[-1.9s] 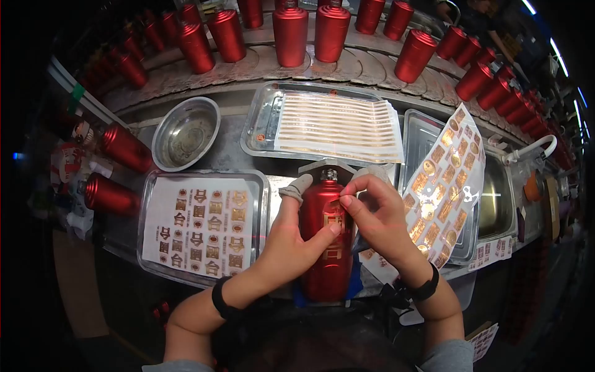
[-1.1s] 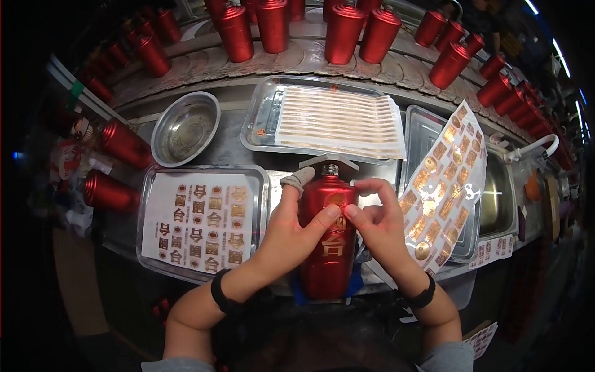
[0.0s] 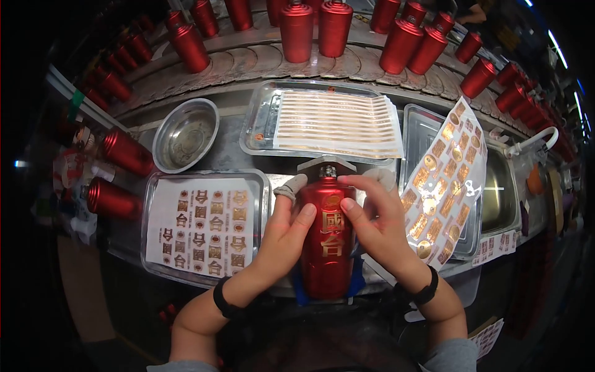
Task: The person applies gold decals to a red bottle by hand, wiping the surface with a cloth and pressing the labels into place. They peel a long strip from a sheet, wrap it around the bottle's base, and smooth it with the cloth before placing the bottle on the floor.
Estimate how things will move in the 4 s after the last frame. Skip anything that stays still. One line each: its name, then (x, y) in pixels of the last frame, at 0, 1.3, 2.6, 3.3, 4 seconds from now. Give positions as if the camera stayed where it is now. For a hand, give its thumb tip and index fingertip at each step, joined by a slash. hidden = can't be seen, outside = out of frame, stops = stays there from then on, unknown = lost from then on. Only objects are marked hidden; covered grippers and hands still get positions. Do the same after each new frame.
red bottle with gold characters: (327, 235) (346, 236) (357, 245) (352, 251) (347, 245)
left hand: (313, 207)/(305, 177) (353, 230)/(319, 183) (351, 218)/(331, 184) (354, 230)/(324, 190) (352, 260)/(314, 202)
right hand: (344, 203)/(348, 185) (364, 214)/(371, 189) (365, 223)/(378, 194) (363, 237)/(376, 199) (359, 262)/(373, 210)

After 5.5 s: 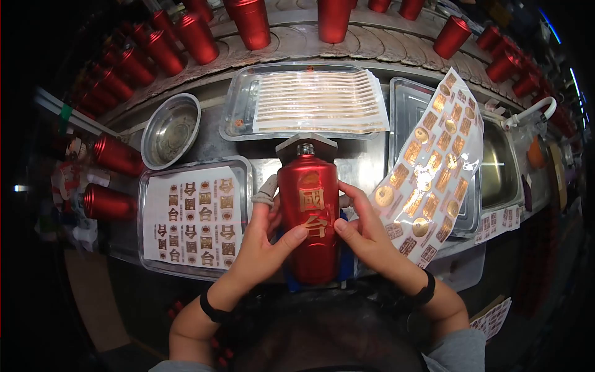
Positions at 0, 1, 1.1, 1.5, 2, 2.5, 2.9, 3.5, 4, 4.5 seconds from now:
small blue wiping pad: hidden hidden hidden hidden hidden hidden hidden hidden (369, 196) (354, 164)
left hand: (305, 230)/(276, 179) (308, 214)/(284, 176) (307, 214)/(282, 177) (314, 214)/(282, 174) (315, 215)/(281, 174) (302, 221)/(281, 178) (309, 227)/(285, 184) (310, 198)/(277, 160) (313, 237)/(277, 177) (313, 233)/(277, 175)
right hand: (332, 221)/(340, 180) (318, 214)/(336, 182) (320, 214)/(336, 182) (333, 206)/(335, 183) (332, 205)/(336, 180) (331, 224)/(338, 191) (323, 226)/(336, 192) (320, 197)/(337, 165) (367, 191)/(370, 167) (344, 166)/(350, 148)

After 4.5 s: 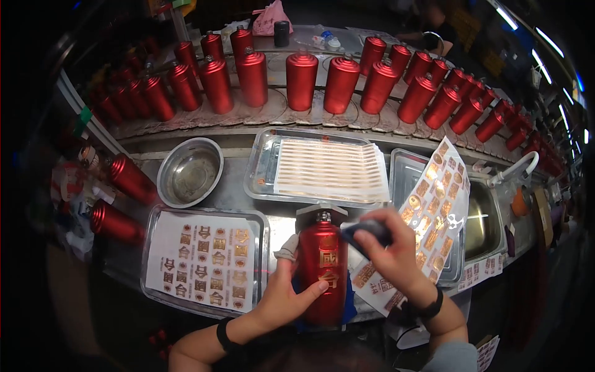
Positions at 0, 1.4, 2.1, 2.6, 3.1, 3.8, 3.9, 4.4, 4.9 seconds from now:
red bottle with gold characters: (323, 271) (326, 281) (329, 272) (331, 272) (340, 275) (331, 274) (331, 276) (327, 277) (332, 282)
small blue wiping pad: (365, 233) (371, 254) (353, 310) (362, 277) (375, 268) (371, 279) (371, 279) (369, 280) (367, 274)
left hand: (326, 284)/(298, 236) (318, 268)/(325, 243) (328, 278)/(314, 251) (329, 275)/(317, 254) (336, 281)/(336, 247) (326, 287)/(333, 266) (327, 276)/(336, 255) (323, 264)/(332, 246) (325, 249)/(337, 232)
right hand: (358, 234)/(363, 221) (368, 255)/(378, 240) (352, 316)/(353, 309) (362, 271)/(370, 263) (374, 261)/(383, 254) (369, 275)/(378, 264) (369, 275)/(378, 264) (363, 281)/(374, 262) (361, 276)/(375, 258)

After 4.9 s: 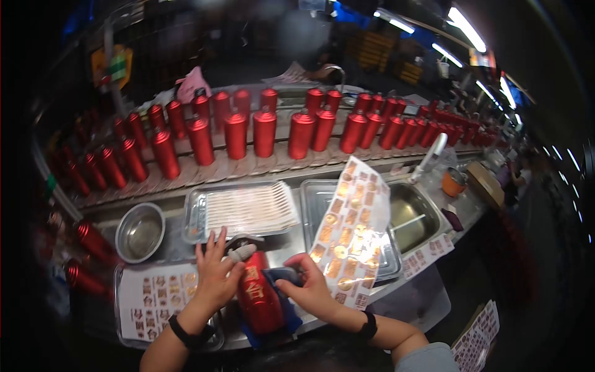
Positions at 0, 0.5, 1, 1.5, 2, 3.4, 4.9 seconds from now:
red bottle with gold characters: (258, 293) (254, 280) (255, 281) (259, 286) stops
small blue wiping pad: (283, 279) (285, 290) (287, 302) (286, 281) (290, 286) hidden hidden
clear decal strip with round gold emblem: hidden hidden hidden hidden hidden (382, 259) (412, 218)
left hand: (243, 266)/(249, 251) (225, 317)/(227, 300) (242, 284)/(229, 261) (249, 292)/(232, 263) (262, 319)/(263, 300) (261, 299)/(233, 268) (260, 303)/(236, 270)
right hand: (278, 282)/(285, 265) (243, 303)/(242, 298) (290, 318)/(291, 316) (285, 282)/(292, 270) (285, 286)/(292, 277) (390, 246)/(391, 244) (430, 208)/(432, 210)

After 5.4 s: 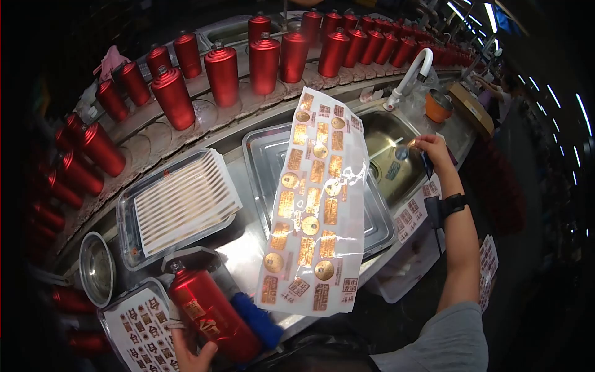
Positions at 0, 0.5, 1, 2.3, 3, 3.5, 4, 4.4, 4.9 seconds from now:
clear decal strip with round gold emblem: (401, 154) (388, 176) (383, 179) (229, 366) (224, 343) stops
left hand: (214, 342)/(180, 309) (213, 342)/(183, 313) (213, 344)/(185, 311) outside/(184, 336) (187, 356)/(169, 334) (188, 353)/(174, 331) (214, 358)/(168, 322) (231, 359)/(181, 318) (226, 357)/(182, 317)
right hand: (415, 143)/(413, 140) (401, 176)/(405, 171) (397, 174)/(403, 170) (282, 365)/(293, 358) (262, 321)/(267, 317) (258, 320)/(264, 316) (252, 340)/(254, 311) (243, 344)/(244, 314) (245, 349)/(243, 314)

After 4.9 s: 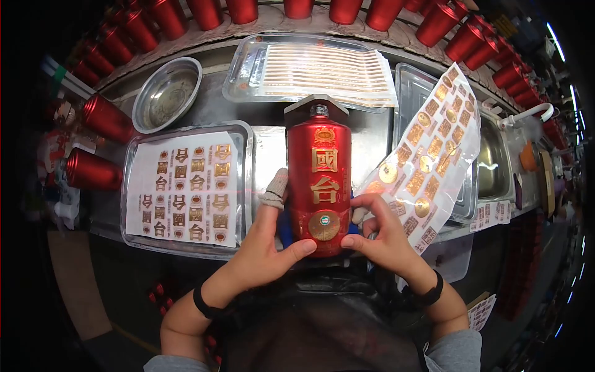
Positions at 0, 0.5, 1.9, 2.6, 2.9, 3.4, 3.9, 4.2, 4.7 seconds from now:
left hand: (313, 244)/(282, 176) (318, 228)/(284, 165) (319, 239)/(284, 166) (317, 229)/(283, 163) (314, 227)/(282, 164) (296, 214)/(282, 166) (314, 224)/(284, 166) (315, 222)/(287, 166) (308, 230)/(280, 171)
right hand: (341, 244)/(353, 206) (336, 225)/(349, 200) (330, 233)/(348, 196) (331, 225)/(347, 195) (331, 223)/(345, 195) (342, 213)/(346, 193) (331, 220)/(345, 195) (331, 220)/(346, 197) (343, 219)/(353, 196)

